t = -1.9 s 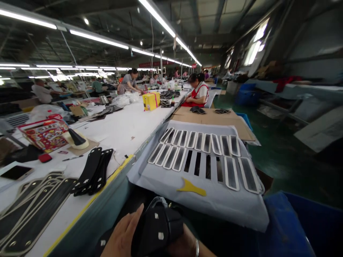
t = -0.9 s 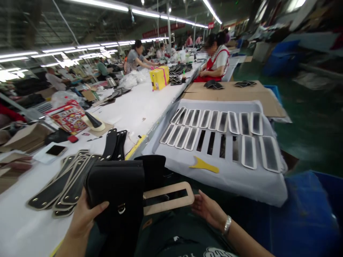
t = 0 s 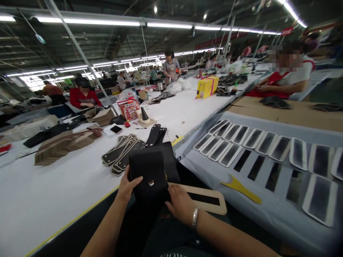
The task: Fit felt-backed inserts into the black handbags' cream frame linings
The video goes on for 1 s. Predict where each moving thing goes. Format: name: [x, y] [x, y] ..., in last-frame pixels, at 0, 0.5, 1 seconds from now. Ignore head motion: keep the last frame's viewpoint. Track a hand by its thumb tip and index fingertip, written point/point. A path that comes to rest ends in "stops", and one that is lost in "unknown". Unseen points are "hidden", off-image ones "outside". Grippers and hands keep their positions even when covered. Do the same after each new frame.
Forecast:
right hand: [168, 204]/[167, 192] [173, 192]/[170, 188] [163, 193]/[158, 191]

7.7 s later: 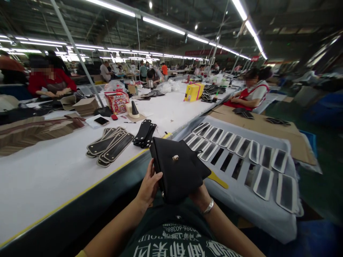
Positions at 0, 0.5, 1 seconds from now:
left hand: [160, 172]/[154, 159] [157, 173]/[153, 157] [164, 163]/[158, 153]

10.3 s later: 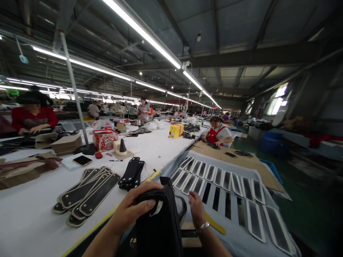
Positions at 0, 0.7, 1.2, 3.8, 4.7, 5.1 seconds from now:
black handbag with cream frame lining: [158, 223] [180, 222] [188, 225] [157, 218] [163, 195] [160, 218]
left hand: [155, 201]/[162, 189] [176, 201]/[177, 191] [187, 202]/[187, 195] [160, 198]/[164, 191] [167, 193]/[169, 187] [166, 191]/[166, 188]
right hand: [189, 191]/[187, 193] [186, 197]/[179, 196] [193, 200]/[187, 204] [165, 194]/[161, 192] unknown

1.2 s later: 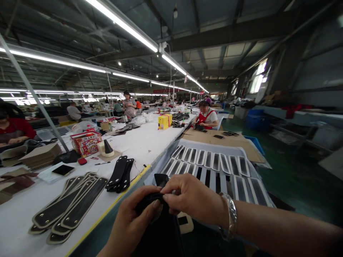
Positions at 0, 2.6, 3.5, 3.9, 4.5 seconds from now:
black handbag with cream frame lining: [160, 227] [127, 225] [135, 197] [134, 223] outside
left hand: [159, 201]/[161, 192] [129, 203]/[134, 194] [139, 194]/[142, 186] [140, 192]/[142, 188] [105, 217]/[104, 212]
right hand: [166, 197]/[160, 202] [135, 196]/[134, 193] unknown

